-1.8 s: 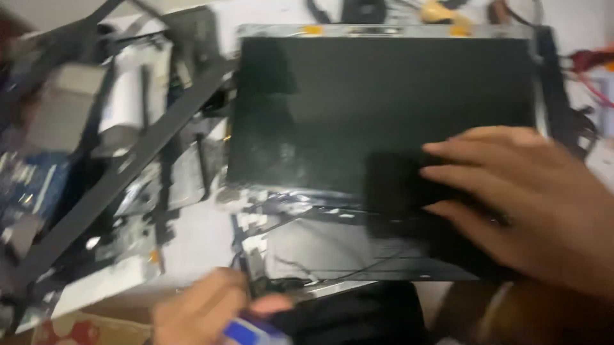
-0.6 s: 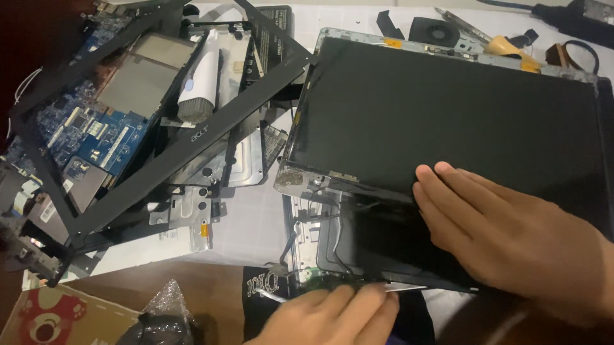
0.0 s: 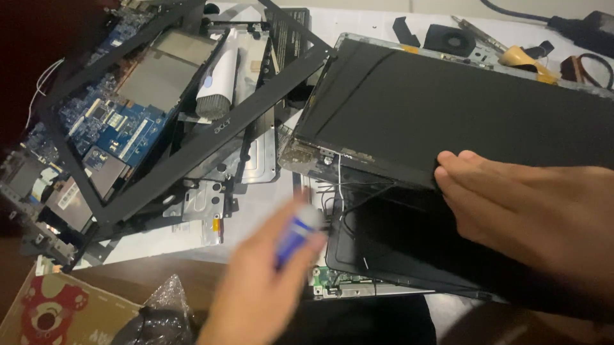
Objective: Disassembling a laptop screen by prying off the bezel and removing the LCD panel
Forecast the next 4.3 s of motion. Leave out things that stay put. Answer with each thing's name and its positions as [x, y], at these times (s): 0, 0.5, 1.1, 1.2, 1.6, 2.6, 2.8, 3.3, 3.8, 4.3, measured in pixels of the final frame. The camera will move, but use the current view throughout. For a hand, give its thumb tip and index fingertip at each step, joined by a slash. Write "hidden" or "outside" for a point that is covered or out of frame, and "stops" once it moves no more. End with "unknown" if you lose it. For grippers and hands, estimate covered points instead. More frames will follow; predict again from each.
blue and grey screwdriver: [296, 236] [349, 238] [379, 241] [369, 236] [271, 220] [290, 172] [294, 167] [280, 124] [269, 99] [300, 48]
black LCD panel: [459, 134] [462, 128] [460, 125] [463, 125] [478, 127] [475, 118] [474, 119] [477, 118] [468, 115] [478, 132]
black display cable: [357, 205] [378, 204] [411, 206] [401, 205] [356, 195] [357, 173] [359, 172] [316, 148] [305, 136] [265, 118]
thin white wire: [341, 187] [367, 191] [411, 188] [411, 193] [335, 177] stops
left hand: [319, 238]/[309, 193] [368, 256]/[371, 253] [419, 264]/[436, 255] [404, 259]/[423, 254] [317, 242]/[338, 199] [271, 188]/[333, 167] [302, 181]/[321, 168] [292, 154]/[298, 148] [283, 141]/[288, 137] [311, 97]/[313, 87]
right hand: [476, 248]/[441, 189] [489, 239]/[448, 193] [489, 224]/[456, 182] [510, 228]/[456, 174] [491, 201]/[449, 177] [483, 207]/[446, 172] [486, 218]/[443, 176] [497, 197]/[457, 181] [472, 218]/[450, 168] [463, 224]/[447, 193]

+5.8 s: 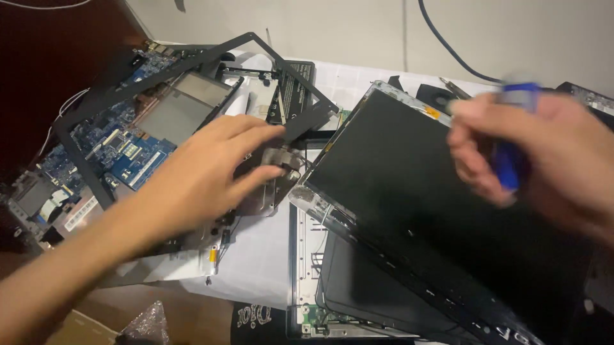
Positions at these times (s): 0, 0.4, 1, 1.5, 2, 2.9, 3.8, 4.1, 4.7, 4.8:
blue and grey screwdriver: [515, 139] [336, 163] [328, 158] [326, 154] [330, 147] [332, 148] stops
black LCD panel: [451, 216] [453, 215] [448, 211] [449, 210] [451, 202] [452, 199] [450, 194] stops
black display cable: [283, 157] [297, 158] [300, 148] [297, 154] hidden hidden hidden hidden hidden hidden
left hand: [279, 173]/[281, 128] [283, 157]/[289, 155] [291, 147]/[298, 144] [309, 131]/[313, 123] [330, 136]/[343, 112] [311, 152]/[319, 148] [320, 156]/[325, 145] [304, 157]/[315, 149] [250, 179]/[288, 178] [274, 165]/[299, 157]
right hand: [454, 108]/[459, 144] [346, 166]/[320, 162] [330, 160]/[320, 156] [328, 151]/[310, 141] [338, 142]/[318, 128] [334, 143]/[324, 139] [332, 140]/[325, 141] [333, 142]/[328, 144] [343, 147]/[325, 145] [345, 148]/[326, 144]

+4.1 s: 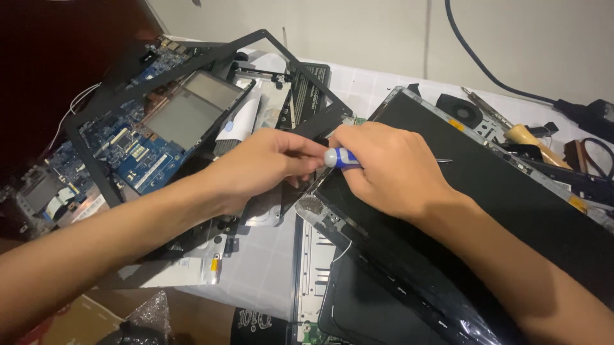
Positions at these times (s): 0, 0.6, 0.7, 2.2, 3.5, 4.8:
left hand: [314, 167]/[326, 157] [256, 186]/[296, 188] [282, 173]/[308, 167] [335, 158]/[346, 151] [338, 151]/[348, 133] [327, 168]/[335, 157]
right hand: [346, 153]/[340, 154] [355, 159]/[337, 155] stops

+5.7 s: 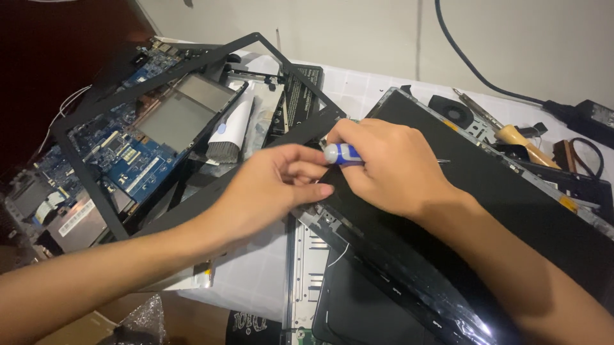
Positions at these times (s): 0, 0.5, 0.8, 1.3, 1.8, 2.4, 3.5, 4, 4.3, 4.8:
blue and grey screwdriver: [345, 154] [349, 154] [351, 154] [347, 158] [339, 166] [340, 163] [343, 159] stops
left hand: [330, 192]/[329, 163] [312, 158]/[329, 130] [329, 140]/[337, 140] [336, 134]/[347, 127] [337, 138]/[355, 119] [343, 132]/[369, 119] [312, 189]/[323, 171] [328, 185]/[339, 183] [331, 203]/[343, 198] [322, 202]/[336, 184]
right hand: [351, 160]/[337, 145] [352, 160]/[339, 150] [355, 160]/[340, 150] [355, 162]/[349, 158] [356, 163]/[338, 157] [355, 165]/[337, 154] [356, 161]/[337, 150] stops

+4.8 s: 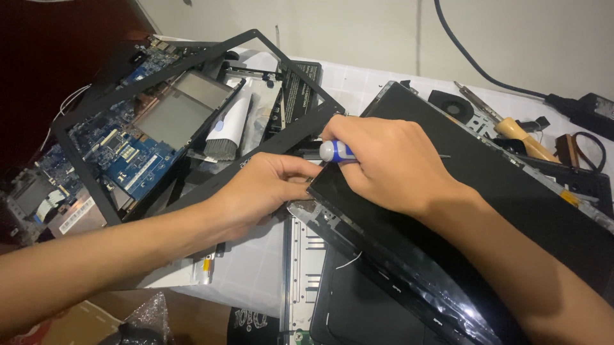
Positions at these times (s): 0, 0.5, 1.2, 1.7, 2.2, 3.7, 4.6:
blue and grey screwdriver: [341, 151] [342, 150] [343, 151] [342, 151] [340, 147] [339, 140] [344, 139]
thin white wire: [350, 262] [350, 262] [340, 269] [340, 276] [337, 273] [325, 229] [344, 254]
left hand: [319, 199]/[334, 181] [298, 168]/[305, 153] outside outside outside [298, 240]/[316, 238] [331, 290]/[324, 283]
right hand: [350, 153]/[335, 143] [354, 153]/[335, 142] [354, 155]/[336, 144] [352, 155]/[335, 145] [351, 152]/[336, 141] [357, 151]/[335, 138] [363, 149]/[341, 139]

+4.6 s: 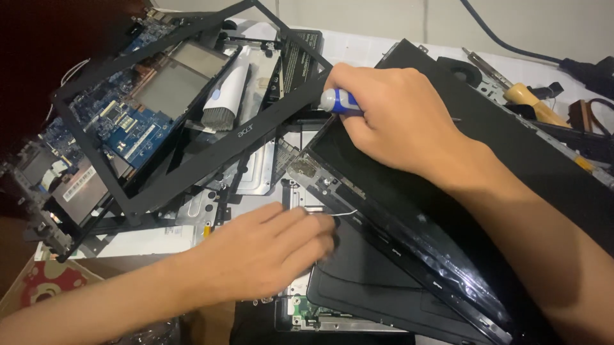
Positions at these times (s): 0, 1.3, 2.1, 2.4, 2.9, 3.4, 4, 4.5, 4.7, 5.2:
black LCD panel: [464, 174] [461, 170] [461, 164] [458, 167] [458, 162] [455, 161] [455, 163] [460, 163] stops
thin white wire: [341, 214] [319, 173] hidden hidden hidden hidden hidden [337, 208] [337, 208] [324, 179]
left hand: [327, 247]/[320, 241] [300, 188]/[314, 190] [316, 138]/[315, 126] [317, 137]/[316, 124] [322, 141]/[324, 115] [332, 153]/[344, 155] [336, 193]/[342, 180] [308, 162]/[305, 162] [326, 230]/[308, 233] [317, 179]/[313, 181]
right hand: [361, 110]/[339, 100] [360, 110]/[337, 99] [354, 107]/[342, 106] [348, 112]/[339, 111] [355, 109]/[337, 105] [356, 112]/[336, 100] [356, 110]/[337, 105] [359, 112]/[337, 100] [354, 110]/[334, 103] [360, 114]/[338, 104]

